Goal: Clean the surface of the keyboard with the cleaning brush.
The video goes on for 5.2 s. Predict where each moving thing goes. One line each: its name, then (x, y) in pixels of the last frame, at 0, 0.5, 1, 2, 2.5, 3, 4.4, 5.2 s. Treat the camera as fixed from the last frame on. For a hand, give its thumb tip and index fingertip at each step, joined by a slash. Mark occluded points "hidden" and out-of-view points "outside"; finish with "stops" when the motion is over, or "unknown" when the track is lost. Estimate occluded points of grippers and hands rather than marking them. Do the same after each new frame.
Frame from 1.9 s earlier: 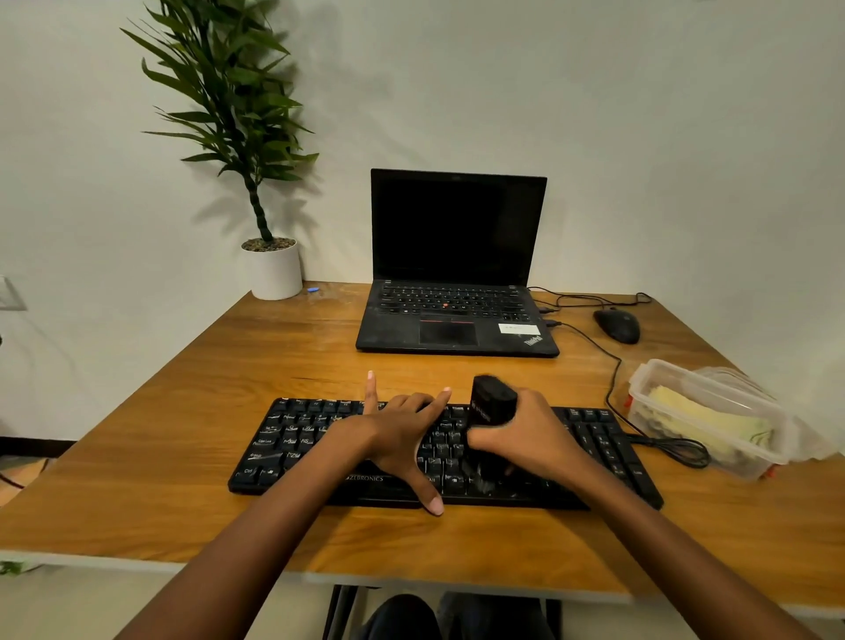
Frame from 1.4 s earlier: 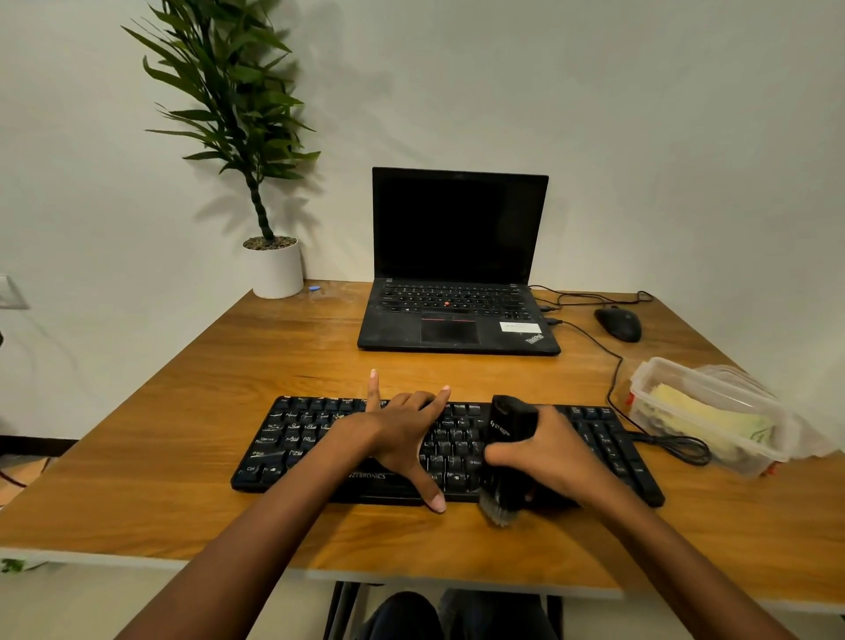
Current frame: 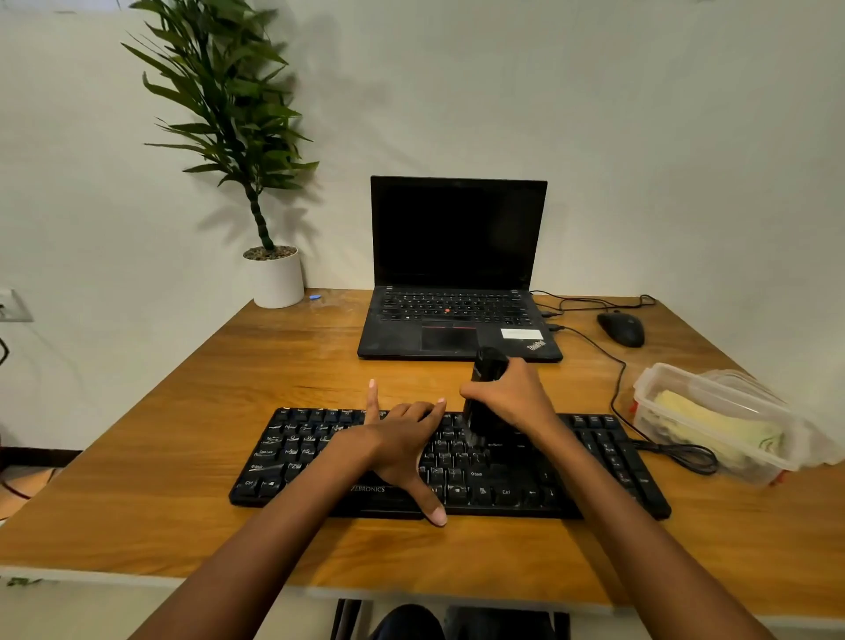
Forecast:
black cleaning brush: (485, 393) (481, 389) (494, 371) (478, 382) (496, 398) (505, 419) (472, 398) (470, 387)
right hand: (459, 390)/(475, 386) (459, 381)/(476, 377) (471, 364)/(486, 361) (453, 379)/(473, 376) (472, 393)/(488, 393) (475, 420)/(494, 416) (447, 391)/(465, 391) (446, 388)/(462, 384)

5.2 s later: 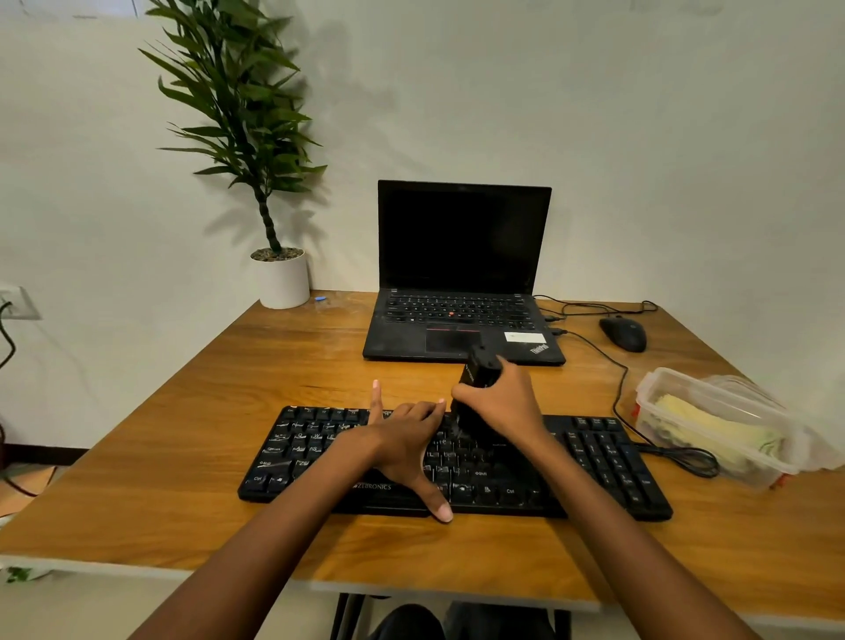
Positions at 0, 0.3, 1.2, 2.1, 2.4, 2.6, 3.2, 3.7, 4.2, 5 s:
black cleaning brush: (475, 388) (474, 396) (474, 392) (498, 421) (495, 415) (485, 426) (493, 457) (482, 422) (456, 456) (453, 449)
left hand: (451, 504)/(443, 387) (451, 504)/(445, 389) (449, 507)/(444, 391) (427, 496)/(407, 379) (339, 462)/(315, 397) (356, 494)/(329, 402) (356, 494)/(324, 396) (356, 495)/(322, 395) (355, 498)/(316, 391) (358, 497)/(318, 388)
right hand: (451, 389)/(467, 385) (451, 392)/(469, 388) (448, 385)/(467, 382) (469, 407)/(488, 411) (468, 403)/(490, 410) (453, 414)/(478, 418) (471, 449)/(485, 448) (454, 417)/(474, 422) (430, 450)/(448, 449) (429, 441)/(447, 439)

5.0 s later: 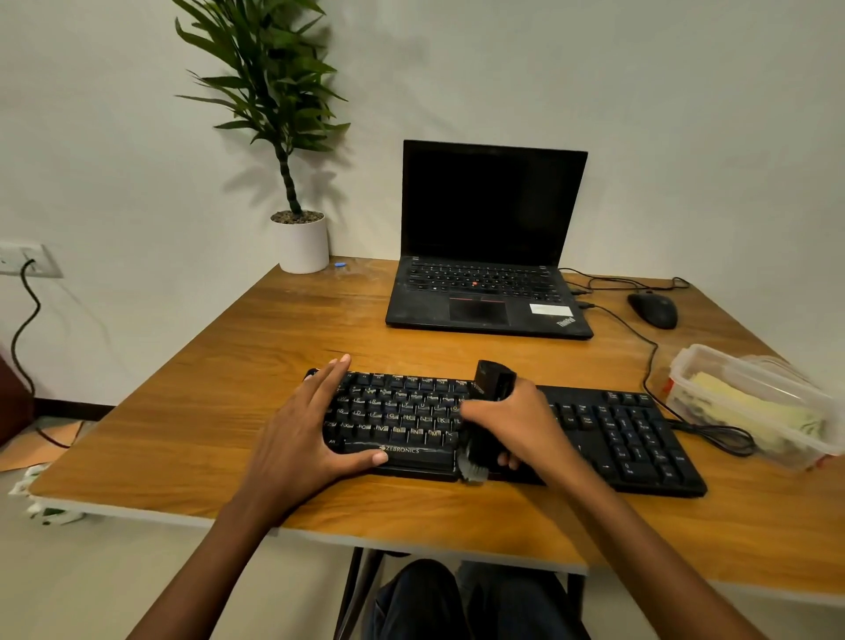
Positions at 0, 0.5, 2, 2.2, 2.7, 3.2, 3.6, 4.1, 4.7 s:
black cleaning brush: (483, 417) (514, 392) (490, 351) (481, 355) (481, 347) (476, 344) (475, 344) (482, 366) (476, 368)
right hand: (458, 408)/(477, 407) (493, 381)/(505, 382) (468, 357)/(482, 344) (462, 359)/(474, 343) (462, 342)/(476, 336) (457, 333)/(474, 333) (456, 338)/(471, 338) (461, 360)/(475, 363) (453, 358)/(471, 357)

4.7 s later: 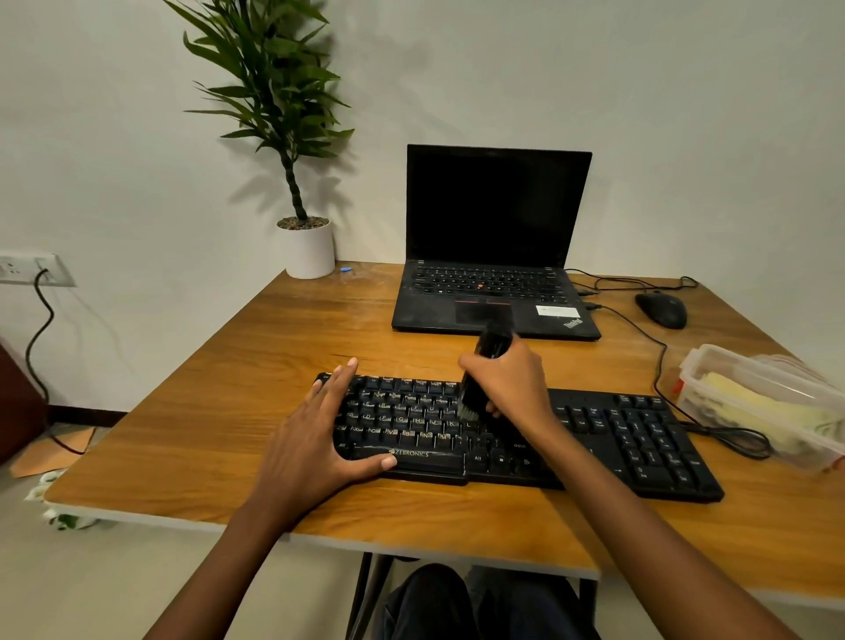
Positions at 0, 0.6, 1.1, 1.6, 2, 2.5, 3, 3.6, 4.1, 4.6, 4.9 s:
black cleaning brush: (483, 371) (484, 392) (484, 398) (417, 422) (464, 424) (407, 408) (373, 406) (411, 411) (372, 404) (428, 405) (356, 405)
left hand: (398, 463)/(350, 354) (398, 464)/(348, 353) (398, 463)/(348, 354) (392, 481)/(346, 348) (389, 484)/(333, 341) stops
right hand: (460, 361)/(478, 359) (461, 377)/(477, 380) (459, 389)/(474, 387) (383, 429)/(395, 410) (441, 446)/(435, 418) (396, 432)/(387, 399) (360, 436)/(356, 399) (401, 440)/(397, 405) (364, 433)/(356, 388) (416, 438)/(416, 406) (348, 438)/(346, 402)

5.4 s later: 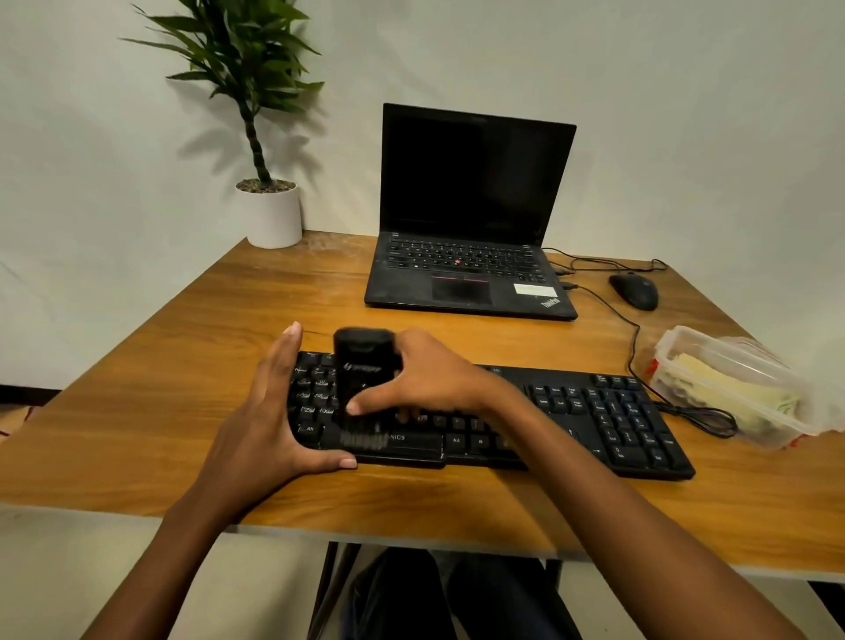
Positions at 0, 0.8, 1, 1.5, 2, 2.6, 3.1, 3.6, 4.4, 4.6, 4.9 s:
black cleaning brush: (364, 379) (485, 334) (457, 366) (455, 370) (456, 374) (459, 354) (435, 376) (446, 367) (448, 374) (459, 316) (457, 361)
left hand: (360, 472)/(295, 315) (416, 460)/(413, 431) (420, 462)/(415, 434) (420, 462)/(417, 439) stops
right hand: (348, 405)/(353, 372) (475, 328)/(486, 305) (437, 378)/(443, 333) (438, 387)/(442, 345) (437, 389)/(450, 353) (428, 370)/(443, 310) (403, 399)/(423, 345) (413, 387)/(430, 329) (417, 394)/(436, 348) (432, 335)/(457, 290) (438, 365)/(446, 328)

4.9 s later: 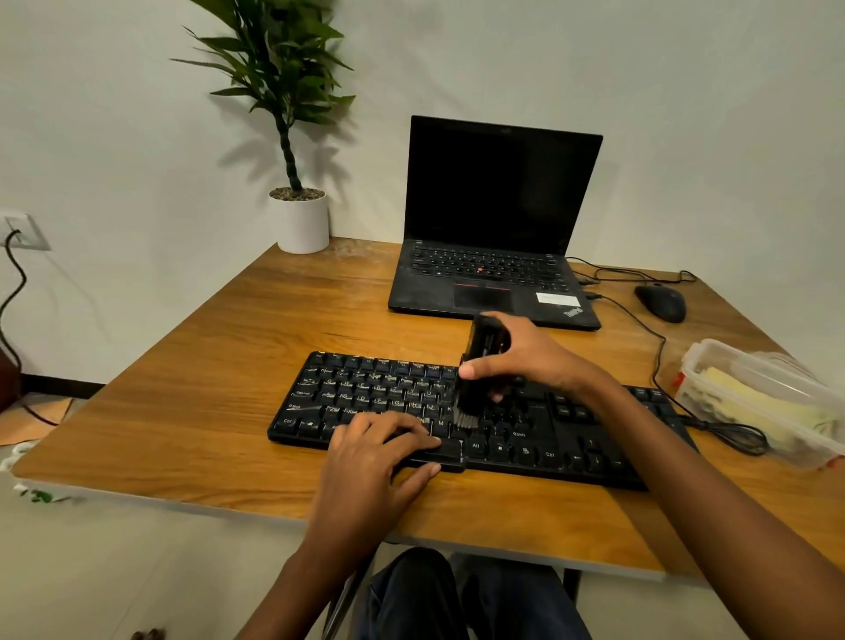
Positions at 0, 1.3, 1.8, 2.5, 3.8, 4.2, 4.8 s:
black cleaning brush: (478, 367) (462, 318) (463, 316) (451, 342) (449, 341) (437, 356) (451, 344)
right hand: (459, 370)/(467, 334) (435, 334)/(460, 287) (439, 329)/(459, 291) (422, 345)/(439, 312) (413, 352)/(441, 318) (404, 369)/(429, 337) (414, 358)/(446, 323)

